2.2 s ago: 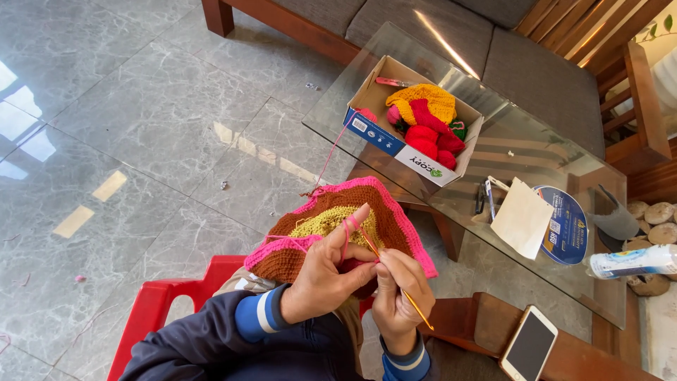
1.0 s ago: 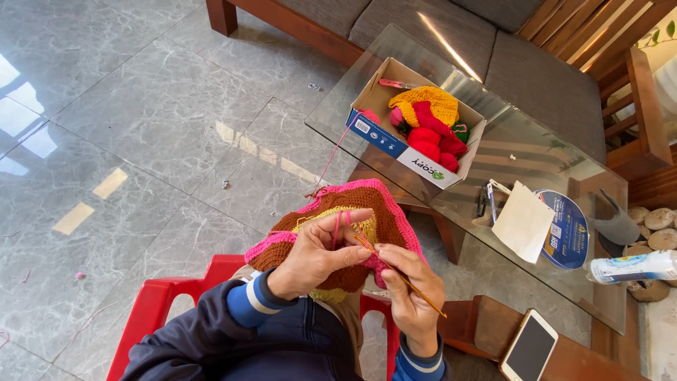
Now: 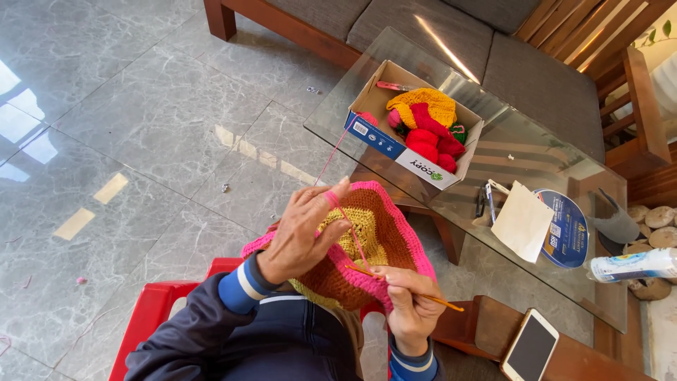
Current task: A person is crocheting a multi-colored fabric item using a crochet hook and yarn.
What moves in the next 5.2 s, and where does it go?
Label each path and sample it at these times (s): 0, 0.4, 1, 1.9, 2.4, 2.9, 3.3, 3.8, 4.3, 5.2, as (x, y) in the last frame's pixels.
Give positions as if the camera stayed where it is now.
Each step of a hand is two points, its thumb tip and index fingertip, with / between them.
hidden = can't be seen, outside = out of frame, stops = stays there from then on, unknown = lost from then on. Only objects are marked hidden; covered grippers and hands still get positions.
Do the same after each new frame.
orange crochet hook: (407, 288) (407, 283) (417, 284) (414, 293) (419, 290) (414, 267) (418, 266) (403, 280) (423, 266) (421, 278)
left hand: (349, 224)/(346, 182) (327, 233)/(368, 205) (365, 252)/(367, 200) (369, 269)/(374, 206) (353, 266)/(376, 228) (373, 267)/(382, 240) (336, 254)/(363, 245) (370, 276)/(379, 224) (362, 263)/(374, 232) (359, 251)/(355, 248)
right hand: (394, 286)/(390, 278) (394, 277)/(392, 268) (406, 272)/(405, 262) (400, 283)/(397, 274) (411, 286)/(407, 279) (406, 262)/(402, 258) (410, 263)/(401, 263) (392, 274)/(398, 265) (419, 262)/(409, 259) (416, 269)/(407, 269)

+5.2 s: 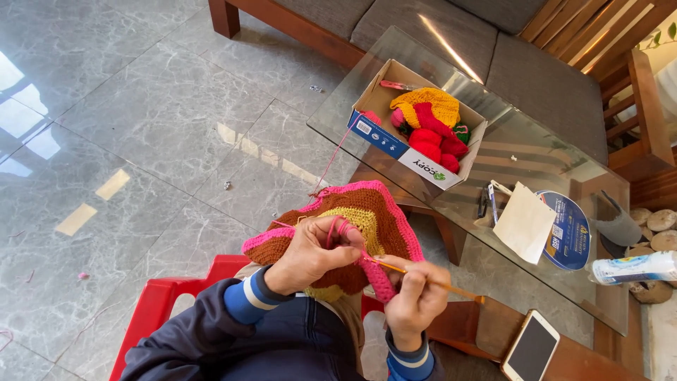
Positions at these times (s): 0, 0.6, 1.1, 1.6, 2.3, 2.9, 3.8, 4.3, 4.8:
orange crochet hook: (423, 278) (418, 275) (400, 280) (415, 297) (390, 283) (420, 283) (420, 277) (420, 288) (417, 264)
pink, brown and yellow crocheted piece: (334, 238) (347, 248) (341, 233) (337, 238) stops
left hand: (362, 250)/(358, 247) (351, 227)/(324, 239) (378, 262)/(356, 194) (358, 260)/(371, 203) (369, 263)/(378, 222) (346, 263)/(358, 248) (366, 268)/(381, 228) (353, 270)/(378, 235) (382, 263)/(388, 220)
right hand: (418, 269)/(409, 269) (419, 274)/(409, 272) (387, 266)/(388, 257) (405, 290)/(408, 278) (381, 276)/(383, 266) (418, 279)/(408, 274) (416, 274)/(408, 270) (412, 284)/(406, 276) (414, 258)/(405, 254)

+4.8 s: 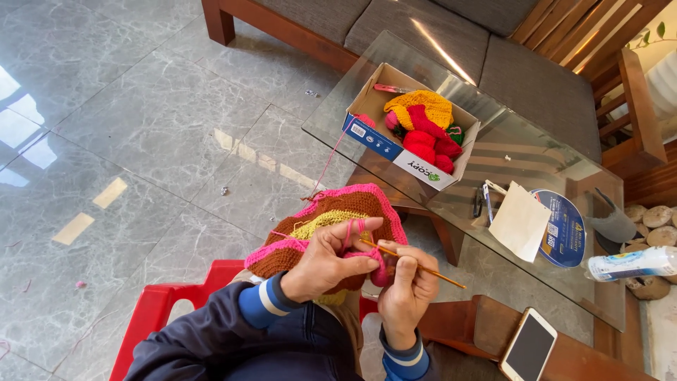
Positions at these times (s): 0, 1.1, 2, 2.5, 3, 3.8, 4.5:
orange crochet hook: (413, 264) (392, 270) (371, 278) (414, 266) (413, 279) (404, 282) (409, 283)
pink, brown and yellow crocheted piece: (330, 239) (330, 241) (333, 241) (329, 240) (341, 252) (335, 243) (335, 240)
left hand: (377, 263)/(383, 220) (359, 263)/(363, 215) (358, 251)/(358, 217) (357, 257)/(358, 241) (339, 224)/(330, 230) (366, 266)/(352, 191) (373, 270)/(370, 210)
right hand: (410, 257)/(400, 253) (383, 258)/(381, 249) (366, 260)/(365, 259) (406, 262)/(396, 258) (418, 273)/(405, 276) (394, 278)/(391, 267) (397, 272)/(386, 260)

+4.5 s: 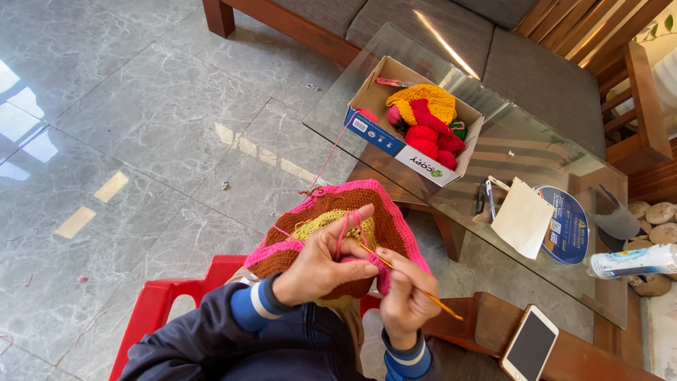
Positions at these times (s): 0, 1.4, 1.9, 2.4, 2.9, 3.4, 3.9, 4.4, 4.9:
orange crochet hook: (410, 282) (414, 294) (405, 264) (414, 257) (390, 268) (407, 253) (381, 279) (401, 254) (410, 267)
left hand: (375, 267)/(372, 207) (342, 268)/(371, 239) (370, 276)/(381, 218) (322, 244)/(309, 266) (361, 262)/(357, 201) (353, 253)/(362, 218) (357, 250)/(361, 218) (362, 255)/(366, 229) (334, 221)/(322, 238)
right hand: (398, 271)/(388, 257) (404, 289)/(400, 280) (399, 256)/(389, 255) (414, 253)/(403, 256) (377, 257)/(377, 245) (412, 248)/(399, 250) (370, 269)/(370, 262) (399, 248)/(389, 248) (414, 262)/(401, 265)

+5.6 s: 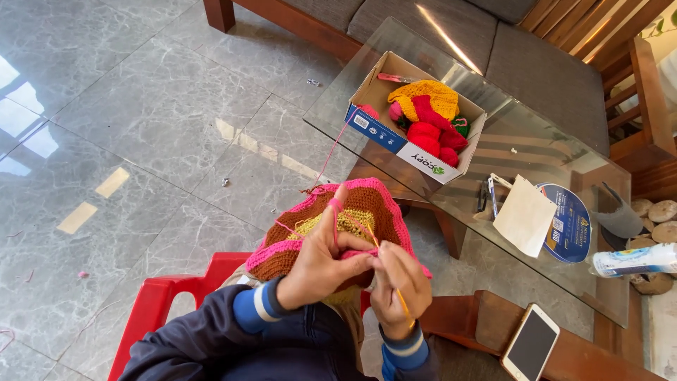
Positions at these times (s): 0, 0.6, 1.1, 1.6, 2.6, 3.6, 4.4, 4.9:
orange crochet hook: (390, 275) (419, 278) (390, 281) (409, 296) (406, 256) (413, 265) (415, 270) (402, 260)
left hand: (376, 260)/(341, 188) (358, 252)/(353, 187) (362, 254)/(356, 193) (345, 257)/(365, 206) (363, 275)/(372, 204) (351, 260)/(362, 226) (359, 262)/(361, 241) (342, 233)/(342, 206)
right hand: (380, 263)/(383, 253) (415, 271)/(406, 272) (382, 273)/(381, 261) (401, 288)/(398, 277) (401, 249)/(390, 252) (404, 260)/(393, 255) (409, 263)/(402, 261) (406, 253)/(393, 259)

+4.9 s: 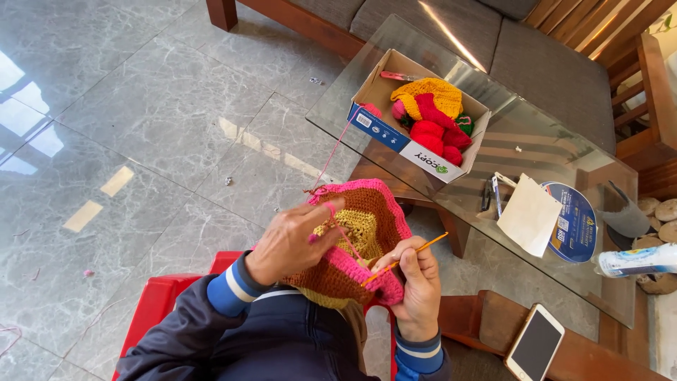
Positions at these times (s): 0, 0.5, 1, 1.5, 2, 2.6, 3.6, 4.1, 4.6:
orange crochet hook: (404, 259) (412, 264) (401, 275) (423, 283) (399, 290) (415, 293) (407, 255) (417, 281) (424, 265)
pink, brown and yellow crocheted piece: (343, 243) (334, 234) (337, 237) (333, 237) (336, 237) (338, 238) (329, 237) (334, 240) (341, 245)
left hand: (344, 231)/(343, 205) (375, 263)/(343, 183) (364, 258)/(350, 186) (365, 261)/(361, 196) (360, 261)/(369, 201) (352, 262)/(377, 227) (373, 258)/(374, 209) (361, 244)/(347, 248) (327, 207)/(359, 203)
right hand: (408, 252)/(396, 258) (417, 263)/(406, 256) (394, 271)/(386, 259) (418, 280)/(408, 272) (391, 285)/(388, 273) (405, 287)/(401, 276) (411, 251)/(399, 247) (414, 273)/(414, 260) (432, 265)/(417, 260)

